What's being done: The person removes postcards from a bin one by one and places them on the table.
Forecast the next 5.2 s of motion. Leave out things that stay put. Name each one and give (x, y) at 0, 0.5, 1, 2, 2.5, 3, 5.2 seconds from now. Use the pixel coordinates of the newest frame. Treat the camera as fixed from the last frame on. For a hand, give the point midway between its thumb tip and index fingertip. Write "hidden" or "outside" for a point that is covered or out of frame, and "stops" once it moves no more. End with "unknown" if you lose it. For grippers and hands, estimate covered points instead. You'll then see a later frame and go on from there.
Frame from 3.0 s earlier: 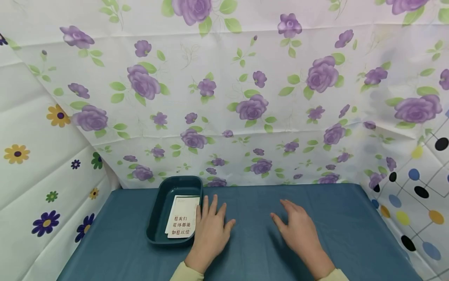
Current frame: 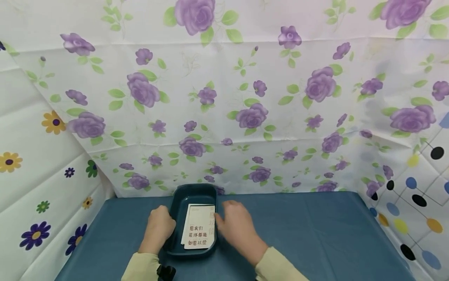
white postcard with three horizontal rows of red text: (199, 227) (199, 227) (197, 223) (199, 222) (200, 223) (197, 225) (238, 196)
right hand: (217, 208) (195, 221) (196, 221) (195, 222) (196, 220) (199, 219) (242, 195)

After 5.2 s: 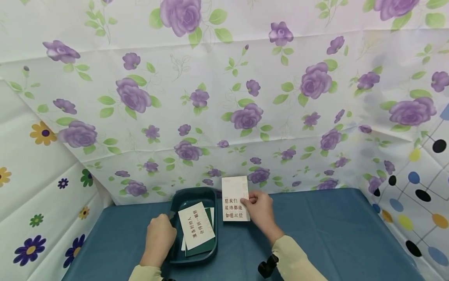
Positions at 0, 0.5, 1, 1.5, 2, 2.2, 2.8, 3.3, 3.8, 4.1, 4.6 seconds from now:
white postcard with three horizontal rows of red text: (236, 199) (234, 210) (234, 213) stops
right hand: (241, 197) (237, 207) (239, 211) (239, 212) (240, 211) (240, 211) (239, 212) (240, 211) (229, 201) (212, 197) (195, 210)

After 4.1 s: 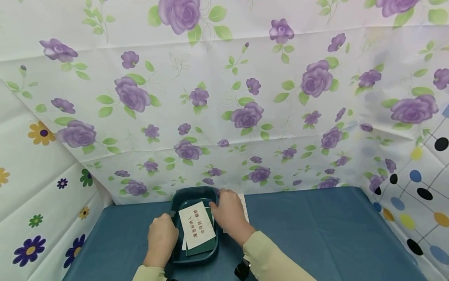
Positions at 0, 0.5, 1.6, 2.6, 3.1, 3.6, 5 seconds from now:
white postcard with two lengthwise lines of red text: (196, 226) (196, 226) (196, 225) (194, 225) (193, 225) (192, 224) (203, 214)
right hand: (212, 197) (195, 210) (195, 224) (197, 219) (196, 221) (195, 217) (210, 206)

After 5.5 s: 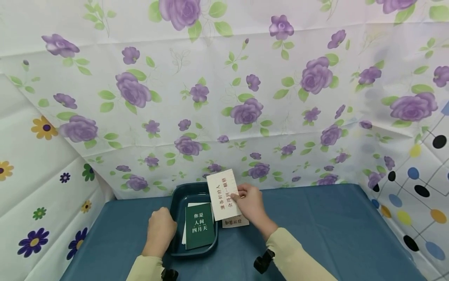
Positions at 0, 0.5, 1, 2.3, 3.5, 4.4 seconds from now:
white postcard with two lengthwise lines of red text: (224, 194) (242, 190) (250, 196) (247, 206) (242, 207) (241, 207)
right hand: (230, 191) (247, 188) (253, 196) (250, 206) (246, 209) (245, 209)

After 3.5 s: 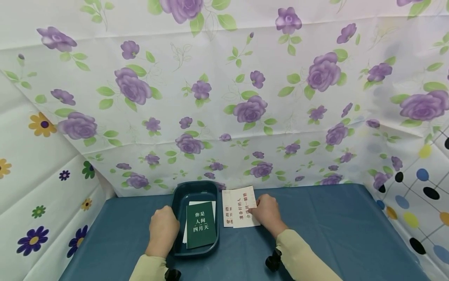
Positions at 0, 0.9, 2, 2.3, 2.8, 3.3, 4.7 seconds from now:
right hand: (248, 209) (247, 209) (230, 192) (212, 197) (196, 216) (194, 224) (197, 213)

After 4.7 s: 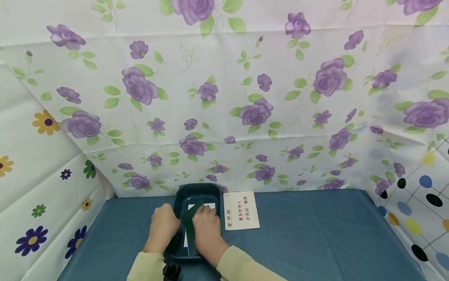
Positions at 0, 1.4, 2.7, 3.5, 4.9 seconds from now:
dark green postcard with white text: (196, 226) (208, 206) (240, 188) (252, 199) (252, 208)
right hand: (198, 216) (214, 200) (247, 188) (260, 200) (260, 208)

